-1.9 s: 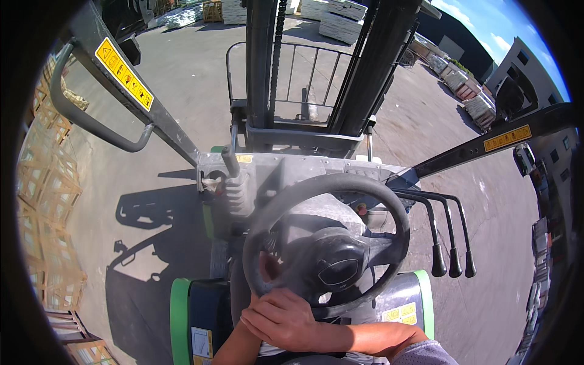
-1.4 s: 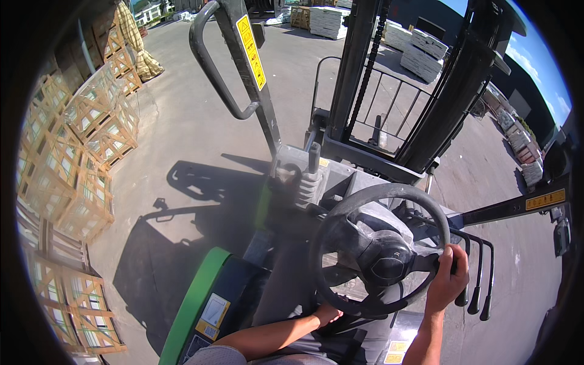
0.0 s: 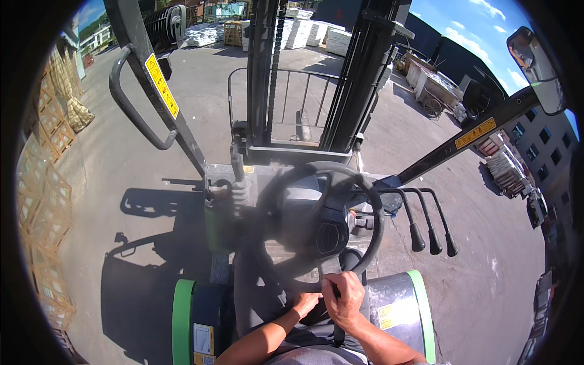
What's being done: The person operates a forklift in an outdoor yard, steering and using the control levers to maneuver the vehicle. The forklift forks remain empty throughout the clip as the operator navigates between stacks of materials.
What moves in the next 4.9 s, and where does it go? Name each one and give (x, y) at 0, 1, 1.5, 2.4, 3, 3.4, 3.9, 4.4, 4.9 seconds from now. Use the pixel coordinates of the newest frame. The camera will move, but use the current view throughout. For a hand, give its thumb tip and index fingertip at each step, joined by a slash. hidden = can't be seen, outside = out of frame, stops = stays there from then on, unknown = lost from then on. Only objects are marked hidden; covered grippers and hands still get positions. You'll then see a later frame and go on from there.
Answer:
black steering wheel: (319, 228) (326, 236) (326, 234) (306, 227) stops
left hand: (318, 292)/(320, 294) (326, 295)/(328, 301) (316, 298)/(316, 302) (307, 284)/(308, 292) (295, 279)/(296, 287) (295, 277)/(295, 283) (278, 268)/(279, 273) (236, 211)/(235, 207) (241, 194)/(243, 204)
right hand: (325, 280)/(327, 277) (349, 288)/(354, 283) (312, 174)/(314, 169) (350, 272)/(352, 268) (355, 257)/(356, 254) (323, 178)/(327, 176) (230, 260)/(234, 257) (235, 263)/(240, 259) (312, 270)/(317, 264)

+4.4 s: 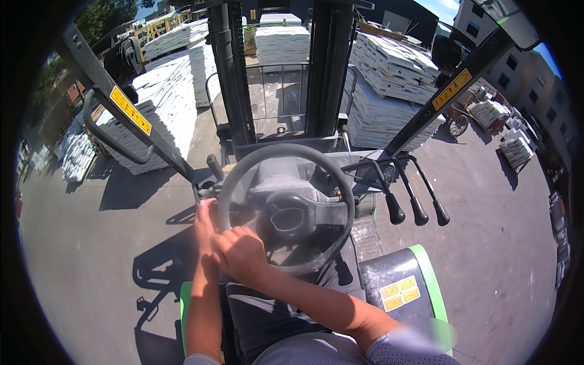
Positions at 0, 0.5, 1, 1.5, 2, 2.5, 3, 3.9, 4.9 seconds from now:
black steering wheel: (287, 210) (286, 211) (286, 211) (286, 211) (286, 211) (281, 210) (277, 205) (274, 176) (278, 143)
black control lever: (419, 211) (419, 211) (417, 210) (420, 175) (413, 221) (398, 159) stops
left hand: (214, 207)/(215, 207) (216, 190)/(222, 203) (218, 193)/(222, 201) (217, 192)/(223, 196) (219, 191)/(225, 195) (216, 189)/(220, 198) (213, 180)/(217, 191) (218, 139)/(222, 149) (233, 102)/(237, 111)
right hand: (213, 249)/(215, 241) (288, 237)/(289, 227) (421, 202)/(422, 197) (426, 167)/(420, 166) (407, 215)/(413, 207) (226, 269)/(222, 250) (215, 244)/(215, 233) (268, 196)/(269, 187) (266, 68)/(269, 64)

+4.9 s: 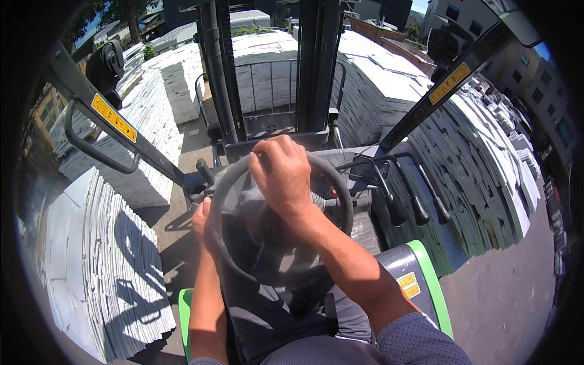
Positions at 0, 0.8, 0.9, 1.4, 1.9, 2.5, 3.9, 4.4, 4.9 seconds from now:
black steering wheel: (281, 217) (275, 146) (273, 139) (267, 114) (260, 71) stops
black control lever: (419, 210) (419, 210) (419, 210) (419, 210) (419, 210) hidden (325, 72) (323, 80) (323, 81)
black control lever: (395, 210) (395, 210) (395, 210) (395, 210) (321, 61) (306, 44) (311, 67) stops
left hand: (208, 197)/(217, 207) (217, 127)/(224, 137) (218, 121)/(223, 129) (221, 96)/(226, 105) (226, 83)/(230, 91) (225, 77)/(228, 85) (228, 75)/(232, 82) stops
right hand: (258, 154)/(262, 147) (308, 128)/(310, 123) (300, 134)/(303, 129) (293, 93)/(295, 89) (321, 59)/(322, 60) (312, 45)/(313, 47) (318, 69)/(322, 72) (317, 79)/(323, 81) (318, 80)/(322, 82)

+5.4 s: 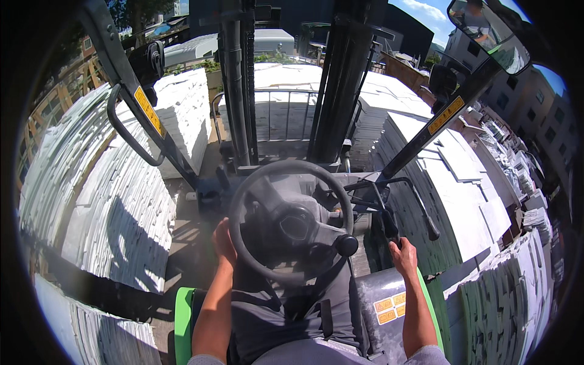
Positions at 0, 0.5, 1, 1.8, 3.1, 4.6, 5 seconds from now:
black steering wheel: (291, 222) (291, 222) (291, 222) (304, 264) outside hidden hidden
black control lever: (397, 240) (396, 234) (408, 214) (469, 339) stops
left hand: (224, 217)/(232, 228) (226, 213)/(231, 216) (226, 219)/(230, 222) (224, 265)/(235, 271) outside unknown
right hand: (391, 242)/(397, 244) (390, 235)/(395, 238) (406, 212)/(414, 203) (352, 292)/(355, 288) outside unknown

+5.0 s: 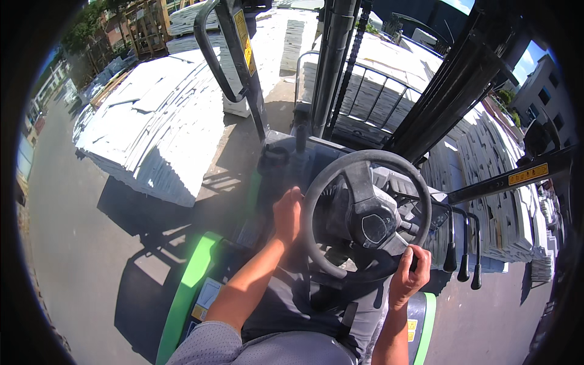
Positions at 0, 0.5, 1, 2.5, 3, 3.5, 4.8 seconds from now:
black steering wheel: (367, 215) (356, 287) (257, 338) outside outside hidden hidden
left hand: (301, 192)/(302, 198) (281, 278)/(278, 277) (188, 308)/(196, 302) outside unknown
right hand: (410, 250)/(413, 247) (390, 348)/(393, 349) outside unknown

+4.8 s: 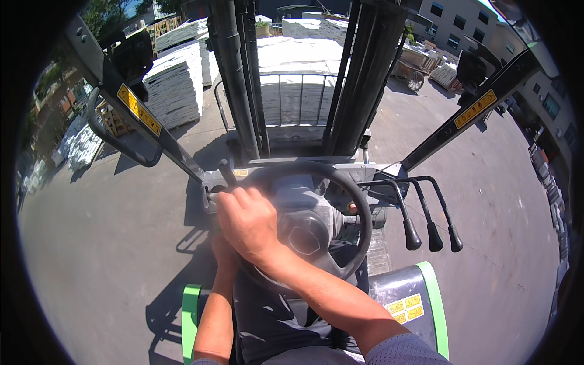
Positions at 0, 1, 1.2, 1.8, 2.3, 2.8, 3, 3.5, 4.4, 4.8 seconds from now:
black steering wheel: (301, 228) (237, 201) (224, 190) (207, 164) (205, 154) (204, 146) (203, 144) (203, 138) (180, 121) (198, 133)
left hand: (239, 227)/(237, 230) (211, 207)/(210, 208) (201, 196)/(201, 198) (196, 175)/(195, 179) (194, 163)/(194, 164) (197, 154)/(196, 157) (196, 151)/(196, 153) (196, 136)/(195, 146) (203, 186)/(205, 192) (218, 220)/(223, 225)
right hand: (226, 208)/(229, 205) (285, 196)/(285, 190) (266, 182)/(266, 177) (234, 160)/(237, 159) (222, 157)/(223, 154) (211, 149)/(212, 149) (207, 148)/(208, 147) (192, 154)/(193, 153) (172, 129)/(172, 125) (213, 98)/(218, 100)

